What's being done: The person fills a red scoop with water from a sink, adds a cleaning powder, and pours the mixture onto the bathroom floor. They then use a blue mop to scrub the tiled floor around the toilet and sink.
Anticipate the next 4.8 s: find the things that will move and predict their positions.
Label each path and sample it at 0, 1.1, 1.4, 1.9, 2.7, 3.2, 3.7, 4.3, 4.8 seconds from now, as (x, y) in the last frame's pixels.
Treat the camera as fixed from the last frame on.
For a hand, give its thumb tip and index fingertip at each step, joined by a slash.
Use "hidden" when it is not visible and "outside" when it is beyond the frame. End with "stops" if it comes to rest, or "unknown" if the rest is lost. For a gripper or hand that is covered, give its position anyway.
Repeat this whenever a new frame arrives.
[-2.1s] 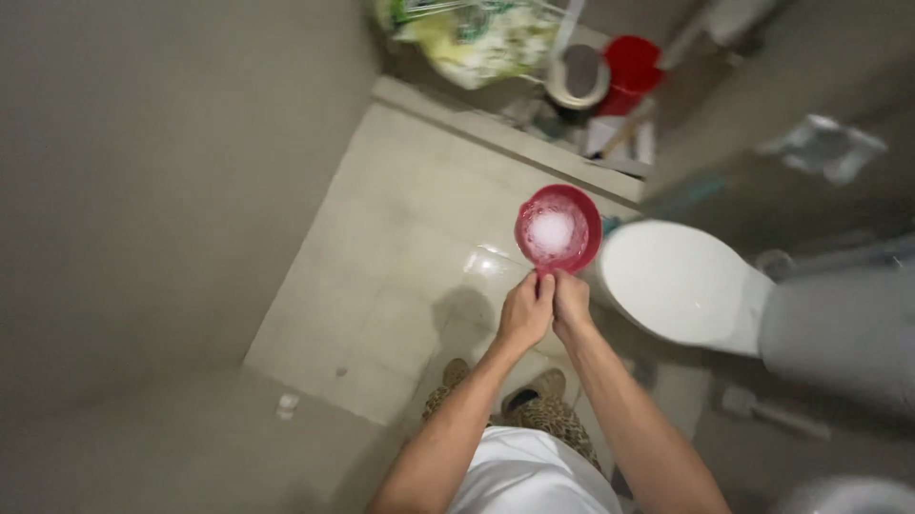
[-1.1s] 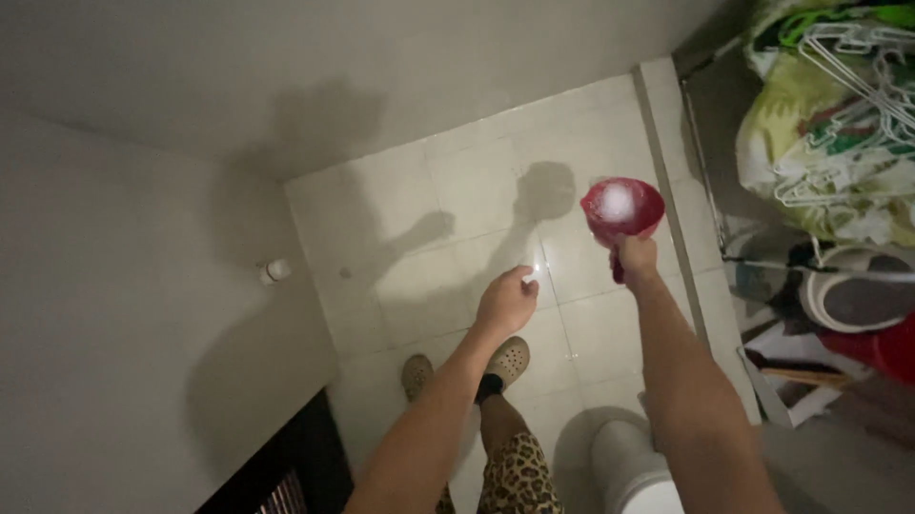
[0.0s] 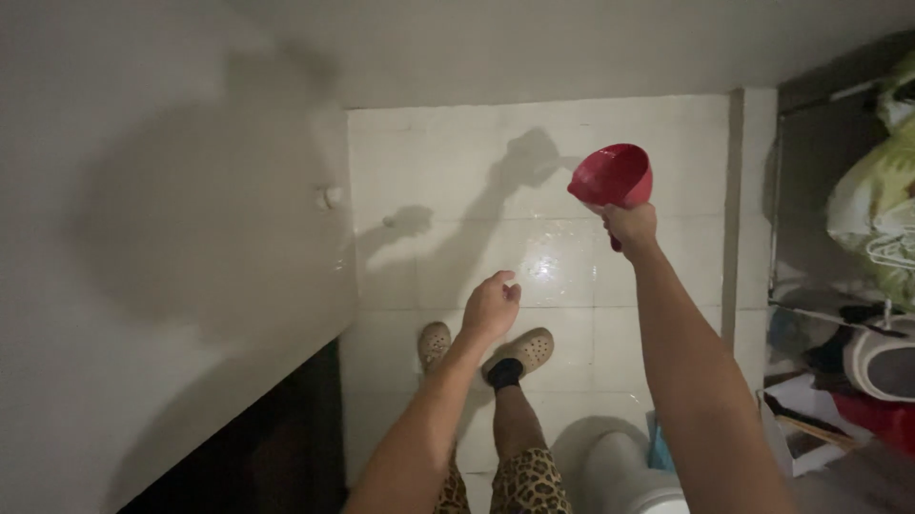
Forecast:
red plastic scoop: (612, 178) (760, 284) (757, 357) (754, 417) (605, 513) outside outside outside outside
left hand: (517, 288)/(512, 276) (612, 283)/(607, 273) (652, 309)/(648, 302) (658, 364)/(654, 356) (600, 404)/(601, 398) (572, 449)/(574, 443) outside outside outside
right hand: (609, 210)/(609, 212) (728, 300)/(732, 300) (719, 365)/(719, 366) (709, 418)/(711, 416) (572, 482)/(581, 485) outside outside outside outside

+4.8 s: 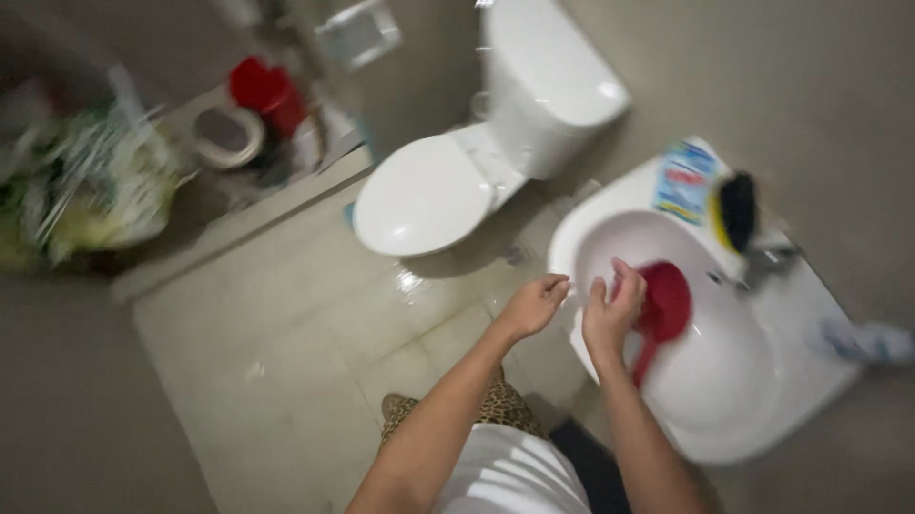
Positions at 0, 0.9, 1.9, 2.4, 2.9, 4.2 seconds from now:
small gray scrap of debris: outside outside outside outside (227, 503) (265, 236)
left hand: (566, 285)/(565, 283) outside outside outside outside (60, 338)/(100, 325)
right hand: (599, 280)/(619, 263) outside outside outside outside (155, 251)/(156, 244)

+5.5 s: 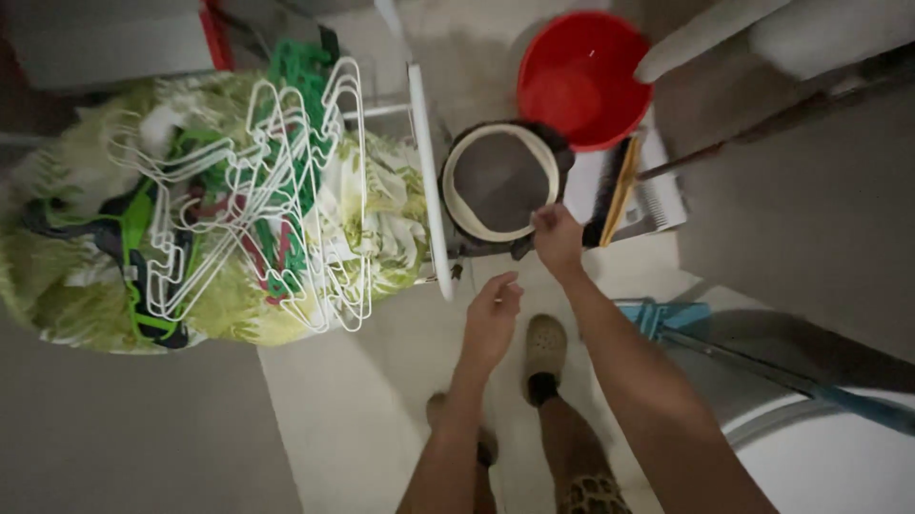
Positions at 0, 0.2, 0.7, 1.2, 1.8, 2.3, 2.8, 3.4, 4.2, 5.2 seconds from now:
blue flat mop: (658, 320) (658, 320) (658, 320) (658, 320) (658, 320) (810, 500) outside outside outside outside
gray trash bin swing lid: (500, 180) (511, 169) (425, 367) stops
left hand: (513, 290)/(515, 277) (517, 296)/(520, 284) (542, 329)/(545, 311) (700, 437)/(694, 405) outside outside outside outside outside outside
right hand: (538, 216)/(542, 216) (536, 215)/(529, 199) (584, 257)/(576, 248) (864, 405)/(852, 378) outside outside outside unknown

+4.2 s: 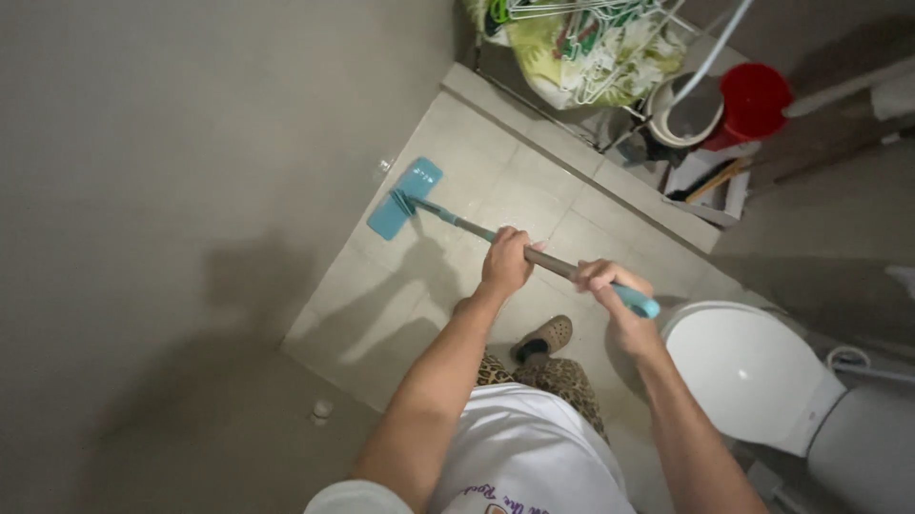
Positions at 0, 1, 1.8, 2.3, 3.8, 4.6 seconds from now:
blue flat mop: (405, 198) (491, 208) (535, 243) (447, 163) (435, 150) (531, 223)
left hand: (543, 246)/(527, 251) (594, 303)/(599, 298) (668, 346)/(667, 340) (547, 256)/(537, 247) (530, 259)/(534, 235) (660, 318)/(662, 312)
right hand: (595, 284)/(598, 296) (663, 348)/(666, 366) (766, 393)/(749, 415) (591, 300)/(585, 308) (582, 299)/(578, 297) (777, 375)/(764, 401)

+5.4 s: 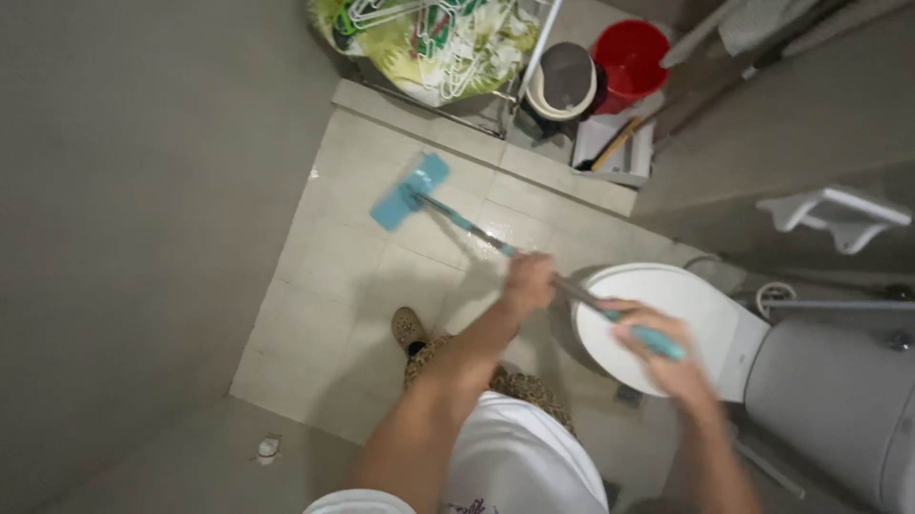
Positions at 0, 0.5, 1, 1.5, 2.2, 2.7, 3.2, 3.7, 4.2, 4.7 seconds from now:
blue flat mop: (410, 191) (497, 246) (326, 226) (330, 260) (292, 315) (306, 286) (375, 283) (322, 255) (388, 318) (243, 354)
left hand: (550, 284)/(548, 271) (619, 317)/(629, 308) (476, 254)/(482, 242) (515, 279)/(512, 274) (451, 328)/(447, 323) (479, 329)/(472, 311) (525, 340)/(528, 334) (464, 324)/(461, 318) (557, 357)/(563, 346) (385, 339)/(369, 328)
right hand: (614, 332)/(608, 333) (696, 361)/(702, 391) (491, 301)/(513, 312) (553, 319)/(551, 314) (470, 402)/(462, 391) (501, 403)/(501, 405) (572, 397)/(568, 396) (483, 395)/(486, 388) (618, 407)/(626, 422) (382, 412)/(391, 410)

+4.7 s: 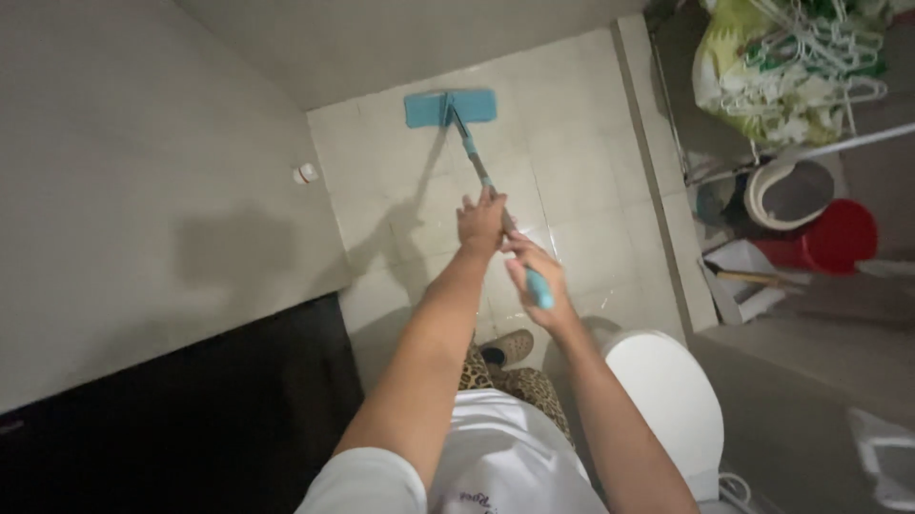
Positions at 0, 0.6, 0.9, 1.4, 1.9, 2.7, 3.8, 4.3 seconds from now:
blue flat mop: (450, 109) (413, 169) (421, 161) (426, 149) (381, 187) (375, 184) (324, 249) (445, 142)
left hand: (511, 224)/(509, 204) (458, 234)/(447, 225) (446, 241)/(446, 261) (425, 239)/(429, 254) (384, 305)/(389, 312) (390, 295)/(396, 300) (317, 393)/(339, 397) (408, 264)/(417, 265)
right hand: (511, 262)/(515, 269) (491, 241)/(461, 206) (471, 218)/(446, 200) (465, 207)/(454, 199) (423, 264)/(414, 257) (419, 252)/(414, 248) (372, 322)/(374, 317) (465, 227)/(459, 216)

